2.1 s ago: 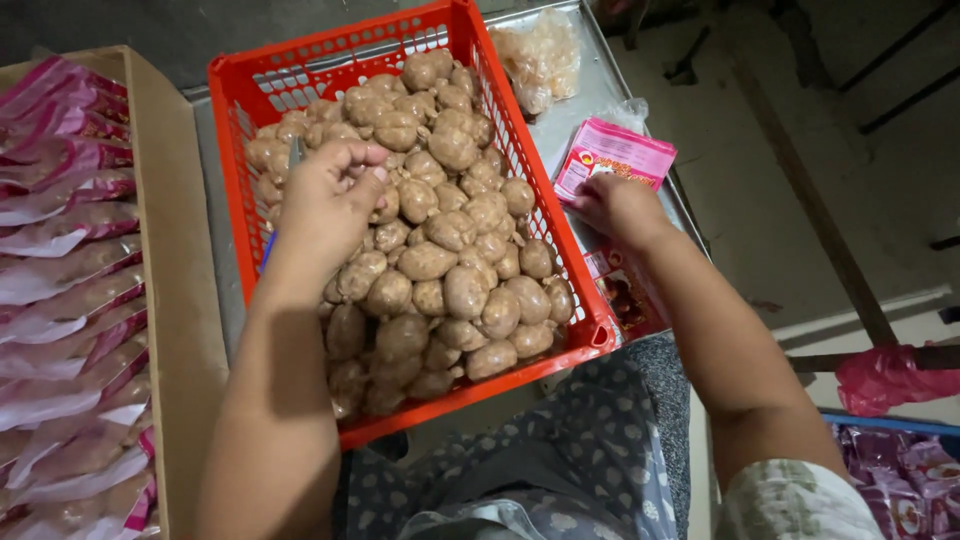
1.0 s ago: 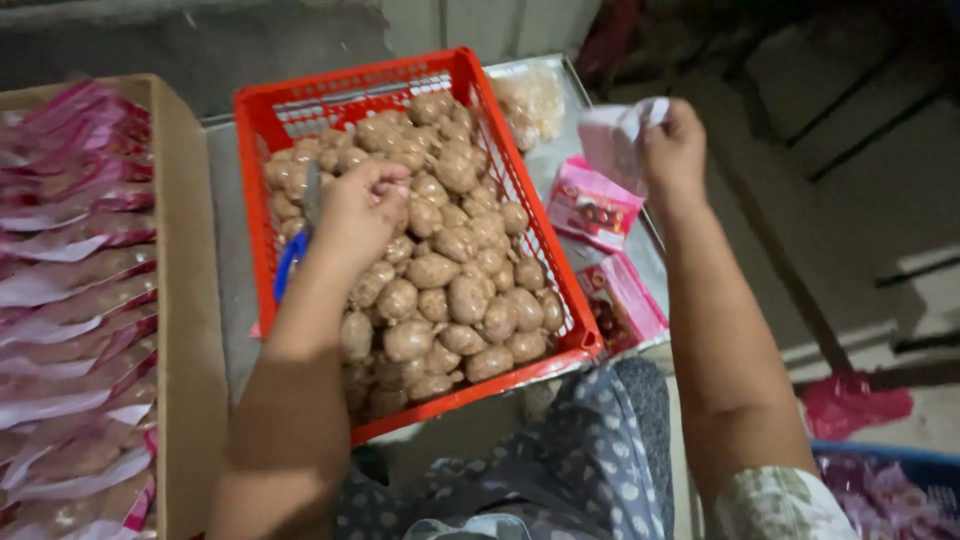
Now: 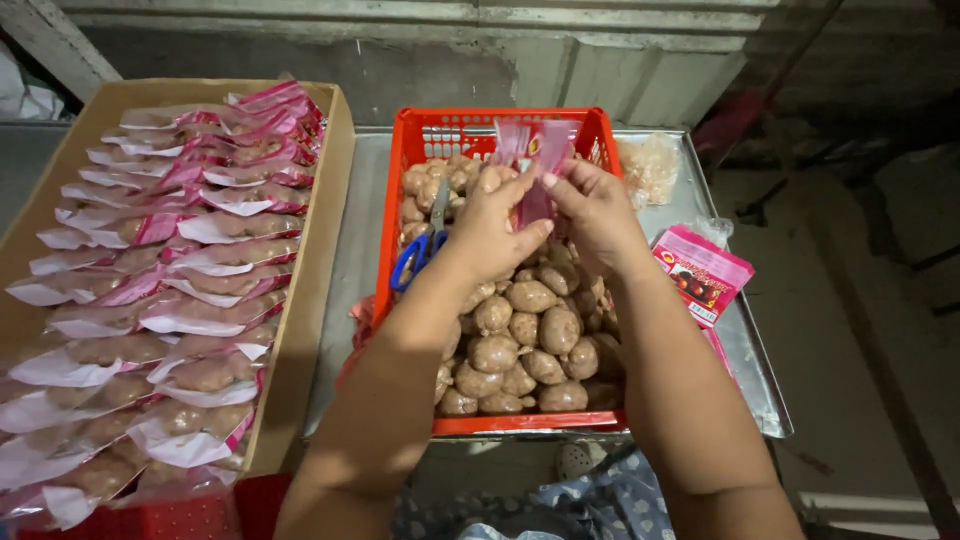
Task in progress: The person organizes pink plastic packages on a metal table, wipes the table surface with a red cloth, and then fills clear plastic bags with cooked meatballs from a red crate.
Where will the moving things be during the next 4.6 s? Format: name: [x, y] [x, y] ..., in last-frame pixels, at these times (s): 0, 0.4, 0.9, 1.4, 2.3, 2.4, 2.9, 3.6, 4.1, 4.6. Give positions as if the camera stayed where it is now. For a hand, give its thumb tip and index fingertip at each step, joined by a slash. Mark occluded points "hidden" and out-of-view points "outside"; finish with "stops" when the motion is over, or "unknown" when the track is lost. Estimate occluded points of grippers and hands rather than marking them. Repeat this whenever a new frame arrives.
pink and clear plastic bag: [533, 168] [540, 200] [550, 178] [532, 161] [593, 172] [595, 171] [623, 157] [592, 177] [590, 189] [585, 192]
left hand: [548, 235]/[539, 175] [540, 205]/[535, 173] [517, 178]/[516, 172] [501, 183]/[517, 178] [488, 244]/[516, 212] [498, 241]/[521, 213] [490, 257]/[502, 206] [512, 197]/[517, 180] [512, 166]/[514, 166] [522, 155]/[530, 115]
right hand: [540, 174]/[536, 168] [540, 181]/[544, 185] [585, 150]/[587, 169] [542, 183]/[553, 184] [636, 137]/[631, 132] [638, 138]/[633, 132] [676, 138]/[672, 127] [634, 149]/[631, 141] [624, 153]/[637, 136] [614, 159]/[611, 159]

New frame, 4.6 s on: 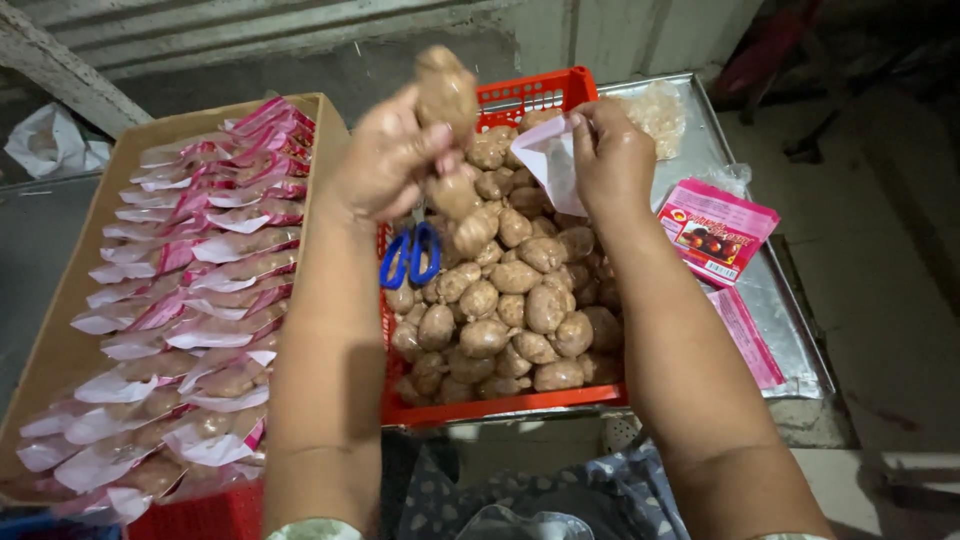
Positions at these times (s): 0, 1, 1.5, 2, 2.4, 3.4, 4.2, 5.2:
pink and clear plastic bag: [552, 159] [543, 116] [535, 124] [509, 126] [496, 133] [487, 154] [497, 155] [503, 135]
string of linked meatballs: [451, 147] [509, 203] [502, 191] [479, 155] [484, 152] [486, 163] [500, 173] [502, 141]
left hand: [449, 134]/[463, 89] [510, 159]/[519, 163] [521, 181]/[518, 150] [522, 169]/[516, 142] [492, 153]/[471, 133] [457, 131]/[469, 145] [481, 170]/[475, 165] [477, 157]/[460, 145]
right hand: [577, 119]/[574, 120] [541, 118]/[528, 119] [508, 139]/[500, 136] [491, 157]/[486, 136] [507, 148]/[514, 126] [480, 192]/[501, 130] [506, 139]/[499, 140] [489, 181]/[501, 136]

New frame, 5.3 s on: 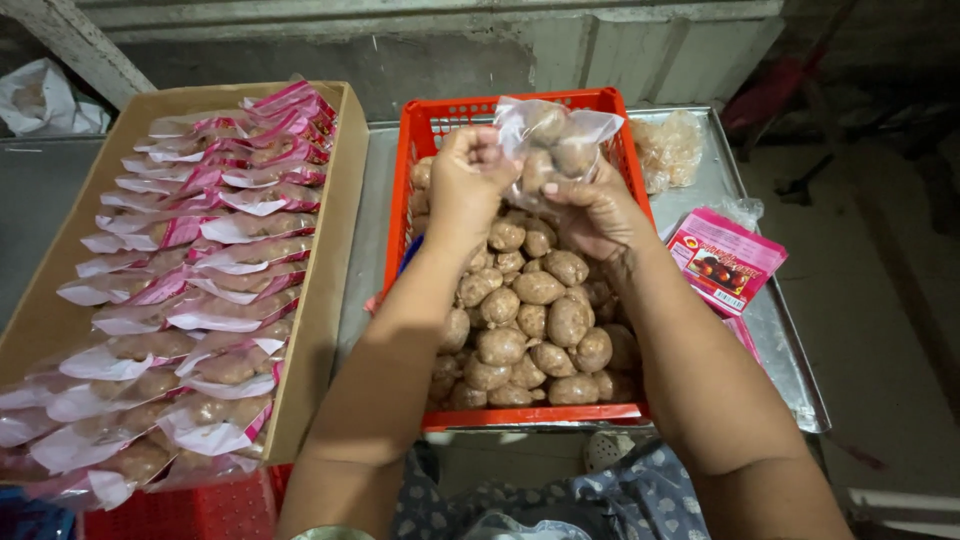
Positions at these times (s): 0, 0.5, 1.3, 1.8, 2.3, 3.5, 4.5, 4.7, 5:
pink and clear plastic bag: [549, 145] [536, 153] [536, 173] [531, 170] [538, 160] [542, 170] [544, 163] [546, 162] [534, 164]
string of linked meatballs: [550, 152] [533, 160] [535, 188] [536, 182] [546, 174] [549, 180] [547, 174] stops
left hand: [519, 163]/[494, 138] [524, 143]/[518, 161] [529, 142]/[519, 144] [477, 128]/[480, 122] [478, 164]/[478, 132] [491, 125]/[494, 125] [505, 147]/[499, 146] [518, 161]/[508, 155] [478, 135]/[478, 140]
right hand: [537, 192]/[551, 150] [533, 167]/[531, 148] [543, 147]/[527, 137] [542, 160]/[541, 145] [563, 150]/[562, 142] [547, 149]/[553, 140] [553, 146]/[559, 144] [553, 150]/[562, 146] [541, 160]/[553, 147]

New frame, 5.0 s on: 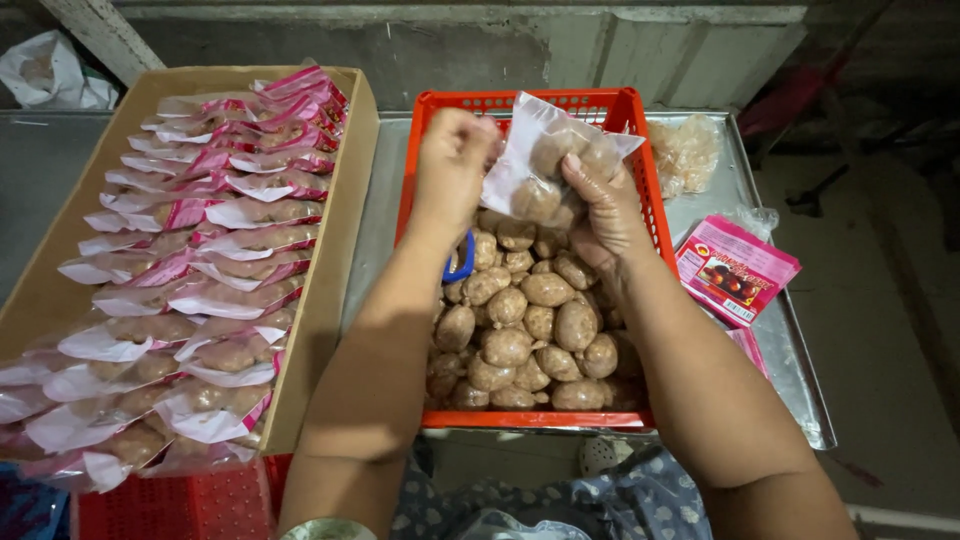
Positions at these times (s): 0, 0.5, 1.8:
pink and clear plastic bag: [552, 159] [556, 170] [226, 88]
string of linked meatballs: [558, 171] [556, 182] [222, 93]
left hand: [497, 126]/[496, 132] [539, 137]/[532, 144] [212, 111]/[221, 95]
right hand: [559, 156]/[572, 143] [583, 158]/[540, 135] [580, 204]/[578, 187]

